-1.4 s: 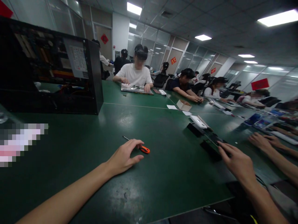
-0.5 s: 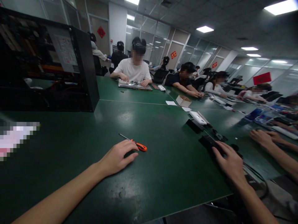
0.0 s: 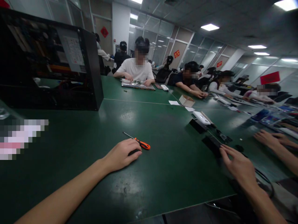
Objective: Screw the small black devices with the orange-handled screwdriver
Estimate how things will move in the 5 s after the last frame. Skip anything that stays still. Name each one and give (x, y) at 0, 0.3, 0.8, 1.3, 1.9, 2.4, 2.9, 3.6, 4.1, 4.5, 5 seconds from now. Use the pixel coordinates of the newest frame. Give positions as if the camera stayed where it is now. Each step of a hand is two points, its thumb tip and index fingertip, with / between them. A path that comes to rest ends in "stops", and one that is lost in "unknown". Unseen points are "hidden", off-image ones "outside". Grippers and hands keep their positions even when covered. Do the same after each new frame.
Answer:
orange-handled screwdriver: (141, 143) (141, 143) (141, 143) (143, 132) (158, 124) (168, 129) (164, 132) (152, 120) (160, 115) (158, 112) (164, 113)
small black device with green circuit board: (197, 126) (197, 126) (165, 123) (136, 145) (137, 144) (139, 147) stops
left hand: (141, 153)/(143, 154) (138, 150)/(143, 148) (137, 138)/(140, 137) (134, 135)/(138, 132) (139, 150)/(143, 140) (141, 153)/(146, 142) (141, 153)/(146, 143) (141, 154)/(145, 144) (144, 152)/(145, 143) (143, 152)/(145, 143) (142, 151)/(144, 143)
right hand: (220, 150)/(218, 149) (210, 132)/(215, 134) (166, 128)/(168, 125) (140, 143)/(143, 130) (162, 123)/(158, 123) (170, 136)/(168, 127) (169, 140)/(167, 129) (148, 127)/(149, 129) (153, 127)/(150, 128) (148, 126)/(145, 122) (150, 127)/(144, 122)

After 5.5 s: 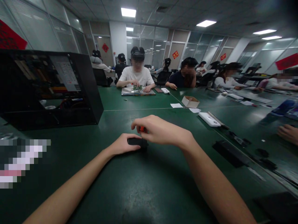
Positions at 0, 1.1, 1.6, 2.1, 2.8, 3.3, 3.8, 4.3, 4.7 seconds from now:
orange-handled screwdriver: (141, 130) (141, 120) (142, 121) (142, 128) (156, 133) (156, 134) (149, 141) (147, 142) (144, 142)
small black device with green circuit board: (138, 143) (140, 137) (140, 137) (139, 140) (135, 148) stops
left hand: (140, 147)/(142, 141) (142, 140)/(143, 133) (143, 139)/(142, 134) (141, 142)/(141, 138) (138, 152)/(135, 143) (139, 152)/(136, 143) (139, 152)/(137, 144) (140, 150)/(138, 141) (140, 150)/(138, 141)
right hand: (141, 132)/(132, 131) (139, 119)/(136, 118) (136, 121)/(136, 123) (143, 128)/(142, 132) (157, 136)/(154, 139) (158, 137)/(155, 139) (148, 138)/(156, 139) (144, 145)/(146, 143) (144, 144)/(144, 141)

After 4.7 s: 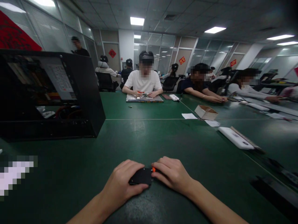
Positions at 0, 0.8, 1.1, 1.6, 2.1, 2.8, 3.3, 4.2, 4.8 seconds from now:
orange-handled screwdriver: (154, 170) (154, 172) (154, 173) (154, 172) (155, 171) (154, 171) (154, 167) (152, 168) (133, 164)
small black device with green circuit board: (141, 177) (141, 179) (140, 180) (141, 179) (142, 179) (141, 179) (141, 179) (137, 179) (152, 172)
left hand: (148, 186)/(146, 169) (148, 188)/(145, 171) (147, 188)/(145, 171) (148, 188)/(146, 170) (147, 188)/(146, 170) (146, 190)/(146, 169) (149, 188)/(145, 168) (126, 147)/(128, 153) (131, 153)/(130, 155)
right hand: (154, 174)/(153, 168) (154, 177)/(152, 170) (154, 177)/(152, 171) (154, 176)/(153, 169) (155, 175)/(153, 170) (155, 174)/(151, 167) (157, 171)/(152, 164) (154, 172)/(148, 165) (150, 181)/(149, 166)

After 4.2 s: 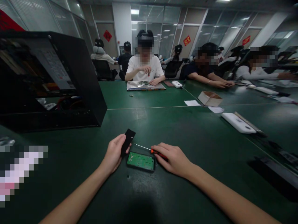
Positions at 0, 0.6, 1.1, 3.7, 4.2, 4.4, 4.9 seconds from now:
orange-handled screwdriver: (154, 152) (137, 149) (137, 149) (142, 154) (134, 150) (133, 143) (140, 146)
small black device with green circuit board: (141, 162) (155, 155) (234, 134) (238, 139) stops
flat black device cover: (128, 142) (131, 141) (147, 146) hidden hidden hidden hidden
small black device: (275, 177) (275, 177) (275, 177) (269, 172) (162, 160) (143, 162) (143, 162)
left hand: (129, 134)/(131, 140) (134, 140)/(134, 142) (146, 150)/(143, 150) (142, 157)/(149, 155) (139, 143)/(139, 141) (136, 142)/(135, 139) (138, 146)/(137, 145)
right hand: (157, 156)/(151, 150) (153, 163)/(152, 150) (231, 135)/(240, 137) (263, 158)/(271, 153) (171, 166)/(170, 161) (147, 168)/(144, 157) (150, 147)/(145, 137)

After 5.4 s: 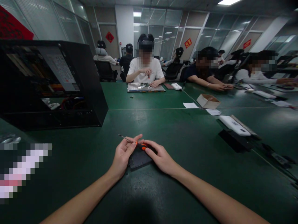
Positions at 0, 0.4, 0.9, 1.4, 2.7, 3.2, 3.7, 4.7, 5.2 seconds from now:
orange-handled screwdriver: (140, 144) (155, 133) (166, 133) (163, 137) (159, 135) (155, 144) (153, 152) (174, 141) (173, 147)
small black device: (141, 159) (144, 159) (146, 156) (146, 155) (145, 156) (142, 157) (143, 158) (146, 157) (146, 162)
left hand: (136, 142)/(134, 143) (147, 157)/(146, 141) (149, 162)/(153, 150) (150, 160)/(153, 149) (147, 163)/(147, 151) (146, 164)/(147, 151) (145, 163)/(146, 153) (148, 162)/(149, 151) (148, 166)/(148, 155)
right hand: (145, 149)/(141, 142) (162, 131)/(160, 130) (165, 136)/(164, 131) (161, 136)/(160, 134) (156, 135)/(149, 133) (149, 144)/(145, 142) (155, 150)/(151, 153) (175, 142)/(172, 146) (169, 137)/(175, 141)

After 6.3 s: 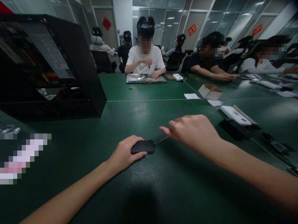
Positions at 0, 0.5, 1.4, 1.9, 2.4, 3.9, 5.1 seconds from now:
orange-handled screwdriver: (169, 136) (176, 140) (169, 137) (172, 135) (173, 135) (156, 140) (158, 136)
left hand: (146, 153)/(145, 142) (145, 151)/(146, 142) (144, 146)/(144, 138) (144, 147)/(144, 138) (144, 147)/(145, 139) (146, 156)/(145, 143) (143, 150)/(144, 142)
right hand: (164, 128)/(178, 133) (173, 137)/(180, 139) (166, 133)/(173, 135) (170, 130)/(174, 138) (170, 129)/(175, 137) (159, 142)/(153, 138) (158, 138)/(157, 136)

